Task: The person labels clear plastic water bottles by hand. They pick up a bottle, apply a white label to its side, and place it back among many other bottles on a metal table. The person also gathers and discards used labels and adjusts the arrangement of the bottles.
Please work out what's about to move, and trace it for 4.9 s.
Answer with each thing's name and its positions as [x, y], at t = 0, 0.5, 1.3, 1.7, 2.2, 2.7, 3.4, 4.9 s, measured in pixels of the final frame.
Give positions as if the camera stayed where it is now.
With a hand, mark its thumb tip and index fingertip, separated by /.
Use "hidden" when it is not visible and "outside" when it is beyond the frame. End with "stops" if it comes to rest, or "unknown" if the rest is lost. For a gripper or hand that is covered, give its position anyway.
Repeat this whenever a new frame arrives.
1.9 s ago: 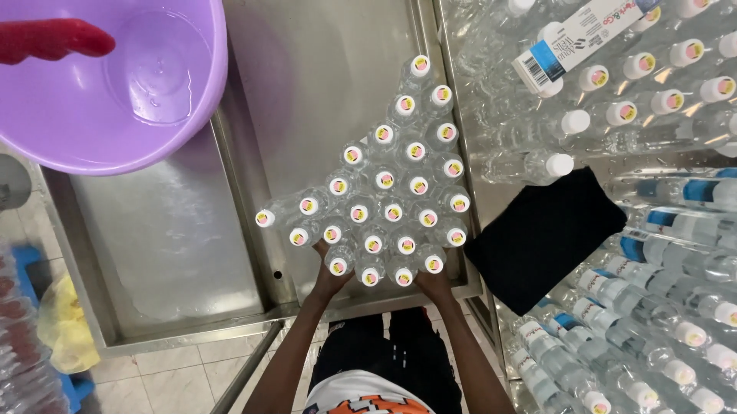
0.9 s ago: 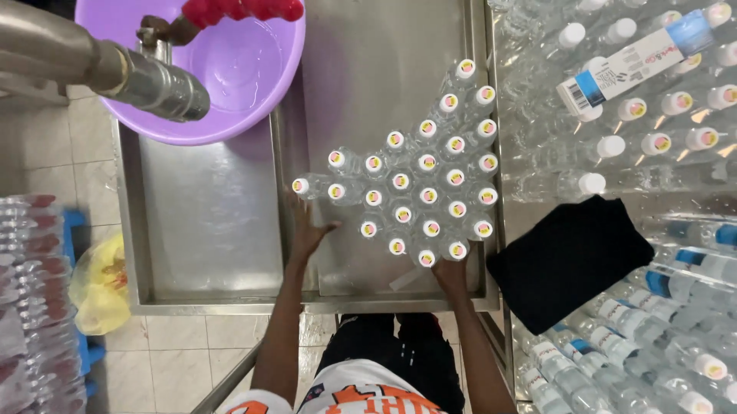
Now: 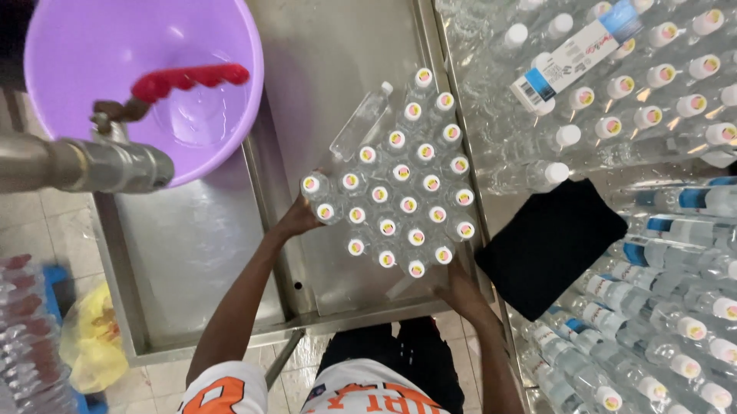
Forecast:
cluster of clear water bottles: [403, 190] [403, 190] [403, 190] [403, 190] [403, 190] [403, 190] [405, 188] [390, 134]
clear bottle with stickered cap: [360, 123] [347, 110] [413, 24] outside outside outside hidden hidden
pair of clear bottles with stickered caps: [324, 200] [313, 193] [352, 88] [408, 8] [407, 10] [406, 34] hidden hidden
clear bottle with stickered cap: [412, 262] [412, 262] [412, 262] [412, 262] [412, 262] [412, 262] [411, 260] [408, 205]
left hand: [334, 225]/[322, 172] [336, 213]/[320, 187] [370, 136]/[345, 82] [409, 73]/[380, 8] [411, 54]/[387, 22] [399, 68]/[376, 20] [378, 253]/[338, 218] [372, 201]/[364, 174]
right hand: [422, 295]/[444, 246] [361, 101]/[346, 90] [419, 32]/[413, 13] [420, 19]/[410, 1] [409, 47]/outside [421, 71]/outside [415, 257]/[452, 220] [421, 199]/[404, 188]

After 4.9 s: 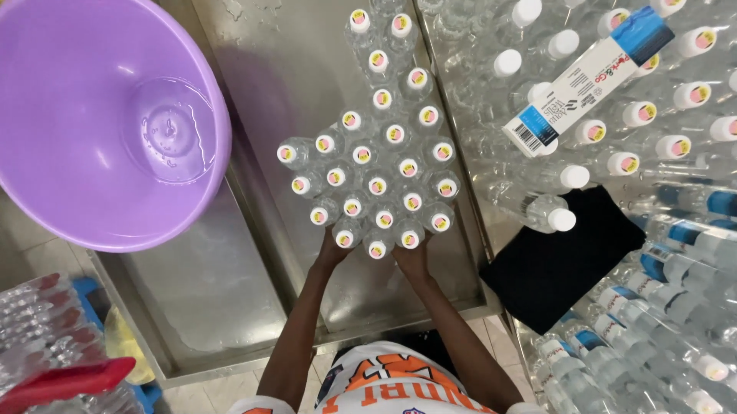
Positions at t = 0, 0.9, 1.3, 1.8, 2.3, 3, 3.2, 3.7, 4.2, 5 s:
cluster of clear water bottles: [378, 163] [367, 171] [363, 189] stops
clear bottle with stickered cap: [405, 236] [395, 223] [394, 221] [406, 252] [408, 276] [470, 315] [461, 308] [403, 243] [394, 233] hidden
small translucent label scrap: [393, 321] [393, 321] [393, 321] [383, 277] [354, 337] [387, 297] [395, 287] [374, 310] [368, 319] outside
left hand: [367, 233]/[355, 203] [363, 220]/[323, 175] [365, 235]/[338, 217] [393, 236]/[393, 236] [383, 263]/[382, 258] [392, 212]/[398, 209] [392, 229]/[397, 227] [386, 268]/[385, 254] [379, 265]/[383, 261] [418, 344]/[419, 334]
right hand: [419, 227]/[401, 209] [385, 240]/[434, 210] [395, 240]/[421, 218] [404, 253]/[419, 237] [411, 282]/[429, 271] [476, 328]/[493, 318] [464, 320]/[482, 309] [399, 248]/[415, 236] [421, 279]/[431, 259] [421, 355]/[418, 342]

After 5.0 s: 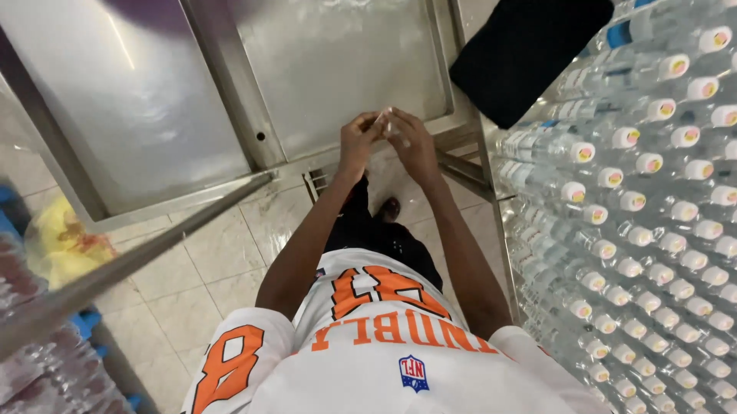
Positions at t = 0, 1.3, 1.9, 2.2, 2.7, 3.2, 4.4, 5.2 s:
left hand: [385, 119]/[386, 114] [338, 121]/[331, 108] [343, 121]/[337, 110] [346, 119]/[337, 107] [357, 115]/[347, 100] [355, 118]/[350, 106] stops
right hand: [388, 133]/[385, 112] [399, 169]/[396, 164] [454, 146]/[457, 134] [470, 103]/[486, 80] [478, 103]/[487, 77] [468, 136]/[475, 109] [339, 326]/[338, 320] [344, 321]/[349, 316]

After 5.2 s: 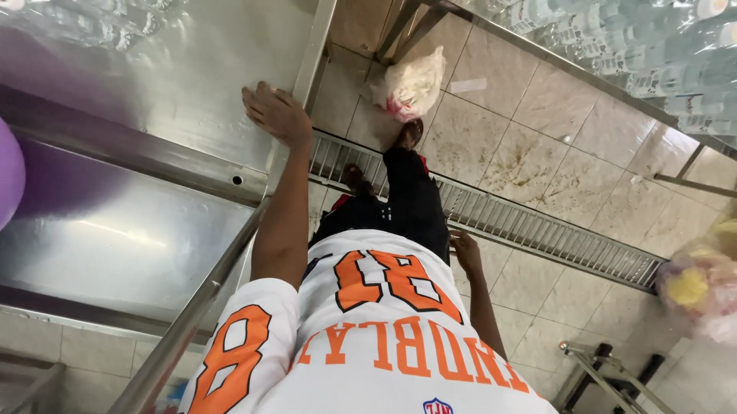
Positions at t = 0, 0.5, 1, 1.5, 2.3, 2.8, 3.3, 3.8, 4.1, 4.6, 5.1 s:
folded black cloth: outside outside outside outside outside outside outside outside [185, 6] outside outside
clear bottle with plain white cap: outside outside outside outside outside outside outside outside outside [188, 13] outside
left hand: [273, 85]/[261, 81] [265, 85]/[254, 81] outside outside [173, 53]/[180, 60] [183, 78]/[169, 72] [244, 20]/outside [210, 15]/[196, 1] [169, 49]/[159, 39] [104, 19]/outside outside
right hand: [449, 235]/[450, 229] [447, 161]/[446, 153] outside outside [206, 68]/[186, 51] outside outside outside outside [185, 25]/outside [212, 12]/outside

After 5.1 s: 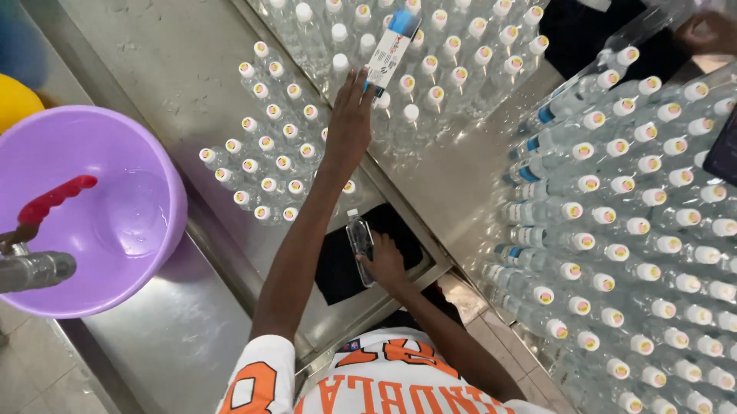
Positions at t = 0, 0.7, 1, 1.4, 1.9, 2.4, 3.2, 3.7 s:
white bottle label: [389, 52] [396, 165] [423, 256] [403, 292] [399, 289] [403, 285] [406, 273] [376, 259]
left hand: [358, 110]/[372, 85] [363, 178]/[349, 160] [393, 255]/[385, 231] [381, 284]/[382, 276] [386, 281]/[381, 273] [386, 278]/[389, 270] [389, 266]/[393, 259] [355, 251]/[353, 242]
right hand: [357, 254]/[371, 234] [410, 231]/[408, 218] [393, 261]/[397, 242] [386, 293]/[389, 274] [389, 289]/[390, 273] [384, 285]/[390, 266] [393, 264]/[397, 257] [411, 267]/[410, 267]

